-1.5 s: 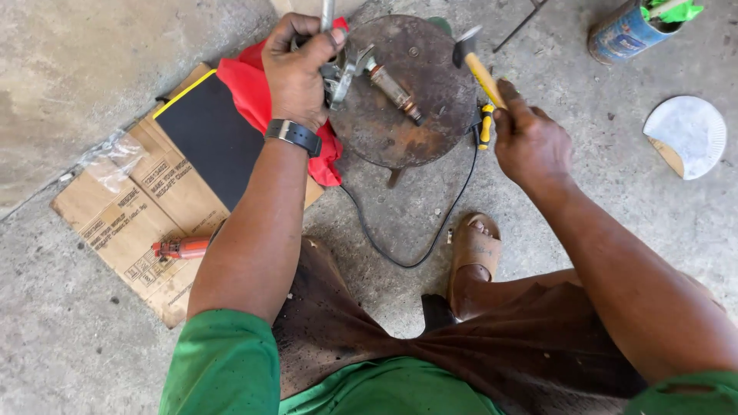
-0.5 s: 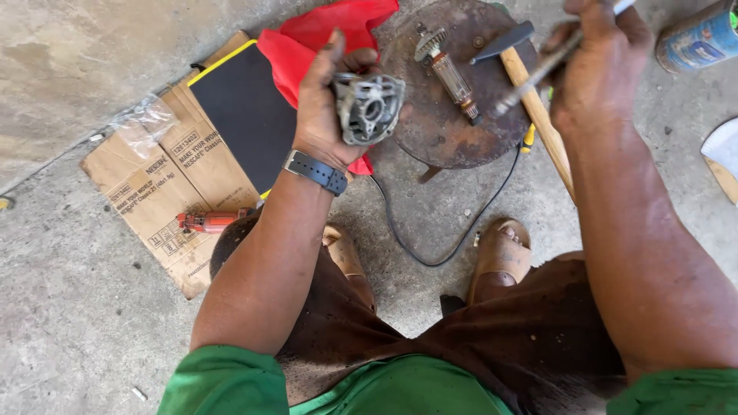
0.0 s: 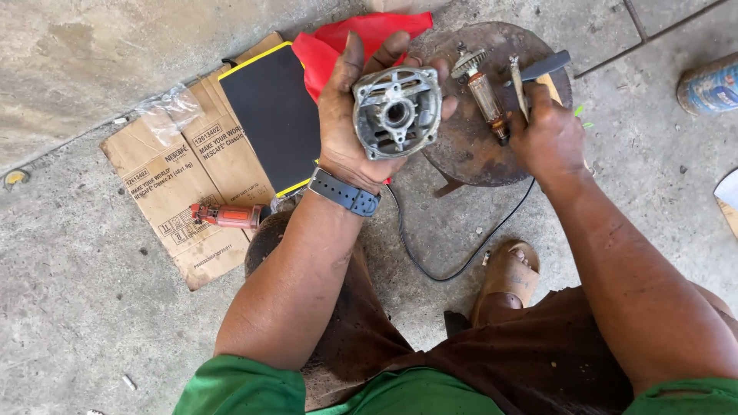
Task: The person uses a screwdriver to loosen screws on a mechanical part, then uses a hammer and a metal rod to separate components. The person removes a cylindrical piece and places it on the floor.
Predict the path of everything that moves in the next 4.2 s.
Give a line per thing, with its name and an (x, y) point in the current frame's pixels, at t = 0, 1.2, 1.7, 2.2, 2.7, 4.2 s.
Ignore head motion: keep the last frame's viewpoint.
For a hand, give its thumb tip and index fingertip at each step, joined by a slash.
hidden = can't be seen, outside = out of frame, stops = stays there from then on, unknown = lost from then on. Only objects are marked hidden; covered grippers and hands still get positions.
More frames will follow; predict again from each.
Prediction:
L-shaped metal socket wrench: (520, 92) (507, 110) stops
grey metal gear housing: (397, 112) (432, 169) (462, 183) (447, 175) (437, 190) (421, 164)
motor armature with fan: (482, 95) (550, 119) (548, 154) (510, 141) (508, 149) (491, 165)
left hand: (346, 43)/(404, 44) (480, 172)/(474, 83) (521, 208)/(510, 124) (495, 179)/(489, 111) (471, 158)/(484, 107) (455, 150)/(447, 148)
right hand: (523, 114)/(528, 93) (528, 125)/(548, 102) (514, 143)/(550, 104) (536, 143)/(542, 110) (499, 188)/(525, 168) (488, 196)/(506, 161)

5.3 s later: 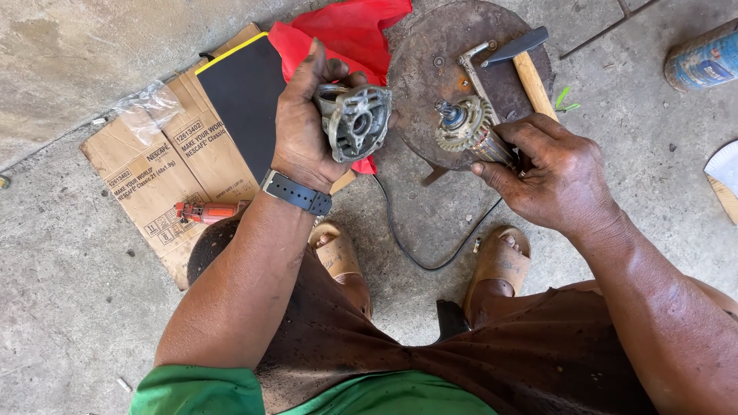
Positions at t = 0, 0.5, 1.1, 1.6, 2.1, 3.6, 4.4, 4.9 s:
grey metal gear housing: (355, 121) (361, 120) (363, 115) (358, 119) (393, 106) (430, 99) stops
motor armature with fan: (479, 134) (469, 131) (466, 99) (469, 90) (486, 81) (463, 189) (466, 187) (487, 164)
left hand: (314, 49)/(343, 73) (307, 45)/(362, 64) (309, 33)/(368, 57) (293, 33)/(364, 44) (377, 38)/(378, 58) (449, 143)/(468, 129) (438, 101)/(457, 94) (455, 139)/(475, 128)
right hand: (475, 166)/(495, 136) (476, 158)/(491, 128) (464, 126)/(488, 111) (468, 118)/(494, 104) (483, 105)/(507, 85) (465, 222)/(473, 200) (471, 217)/(462, 198) (484, 184)/(481, 167)

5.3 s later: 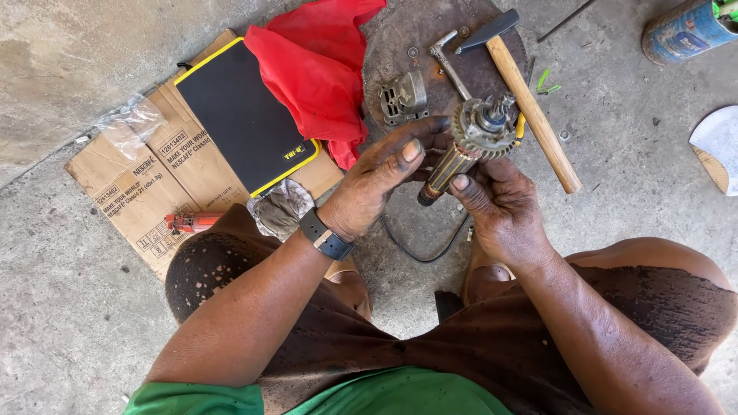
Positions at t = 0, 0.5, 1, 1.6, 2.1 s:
motor armature with fan: (461, 153) (475, 140) (476, 121) (448, 90) (448, 100)
left hand: (419, 146)/(445, 118) (387, 130)/(411, 133) (435, 176)/(410, 162) (436, 195)/(426, 179) (444, 242)/(439, 217)
right hand: (455, 177)/(458, 150) (469, 162)/(463, 150) (474, 137)/(486, 129) (448, 108)/(464, 100) (467, 94)/(483, 82)

